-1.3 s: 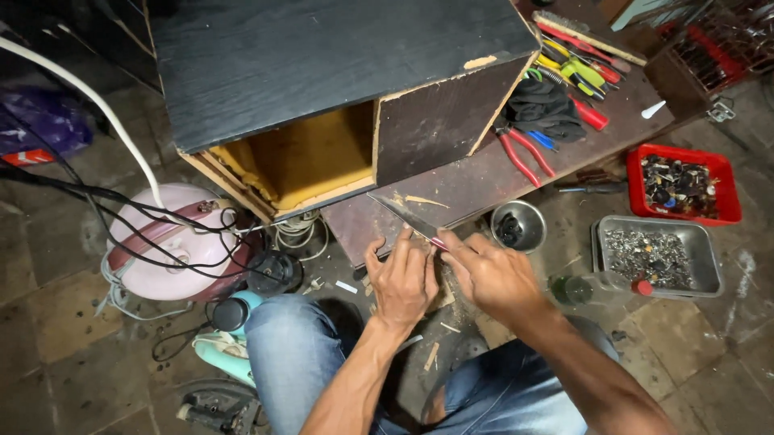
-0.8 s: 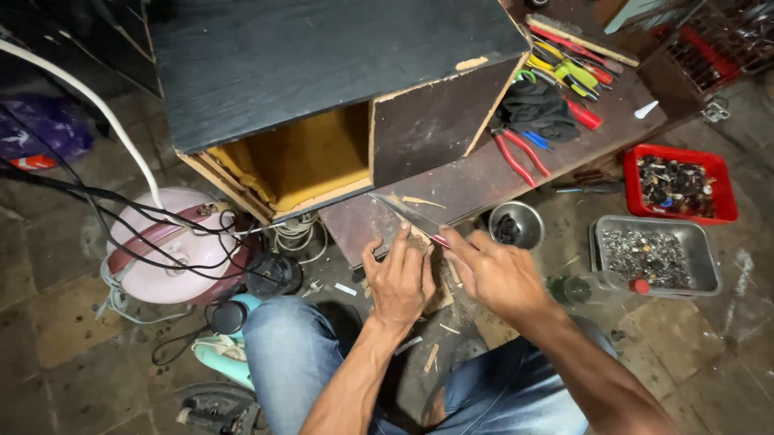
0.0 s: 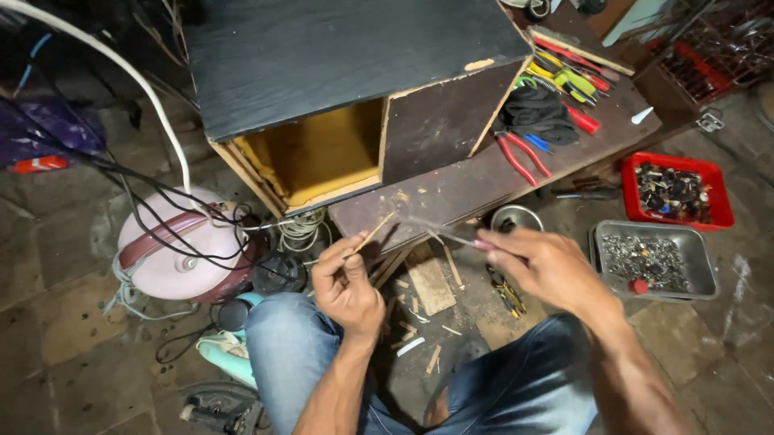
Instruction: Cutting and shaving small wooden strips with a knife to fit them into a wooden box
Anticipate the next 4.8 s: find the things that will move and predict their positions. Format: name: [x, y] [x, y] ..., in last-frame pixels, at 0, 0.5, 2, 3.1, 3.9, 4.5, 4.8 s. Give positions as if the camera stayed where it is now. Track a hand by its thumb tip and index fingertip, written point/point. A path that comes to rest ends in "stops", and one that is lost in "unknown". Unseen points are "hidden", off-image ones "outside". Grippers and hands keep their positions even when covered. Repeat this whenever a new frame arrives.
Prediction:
red-handled knife: [460, 238] [478, 308] [409, 256] [396, 246] [385, 238] [432, 235] [447, 226]
thin wooden strip: [366, 238] [352, 250] [381, 224] [380, 225] [380, 227] [381, 242] [380, 242]
left hand: [349, 256]/[351, 259] [358, 257]/[347, 258] [389, 252]/[394, 252] [388, 254]/[394, 253] [392, 253]/[395, 254] [379, 262]/[388, 268] [382, 268]/[393, 265]
right hand: [495, 261]/[479, 243] [493, 325]/[486, 321] [440, 292]/[432, 266] [414, 285]/[417, 263] [404, 273]/[405, 251] [469, 266]/[462, 244] [470, 251]/[461, 232]

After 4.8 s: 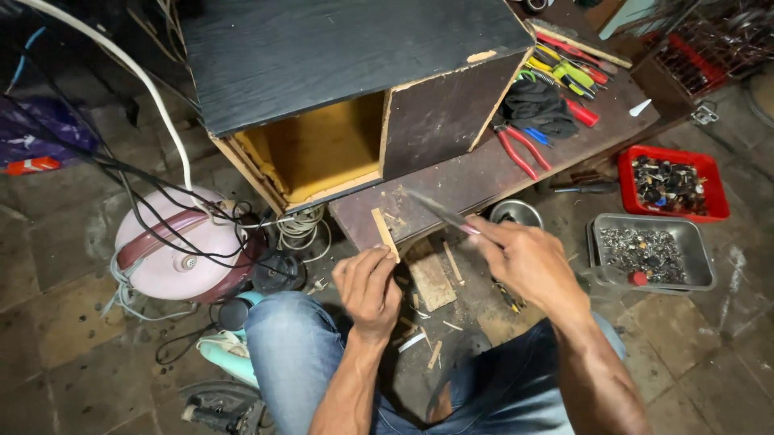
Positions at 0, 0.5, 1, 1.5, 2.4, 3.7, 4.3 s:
red-handled knife: [452, 219] [488, 292] hidden hidden [426, 271] [436, 294] [436, 294]
thin wooden strip: [385, 236] [389, 239] [406, 257] [425, 268] [408, 248] [444, 79] [437, 73]
left hand: [387, 262]/[398, 259] [375, 271]/[390, 269] [392, 272]/[394, 277] [422, 264]/[425, 268] [409, 248]/[410, 249] [407, 104]/[368, 104] [398, 102]/[371, 100]
right hand: [474, 244]/[465, 226] [501, 308]/[493, 297] [433, 281]/[449, 271] [428, 273]/[422, 270] [437, 284]/[431, 283] [465, 82]/[460, 95] [458, 75]/[458, 83]

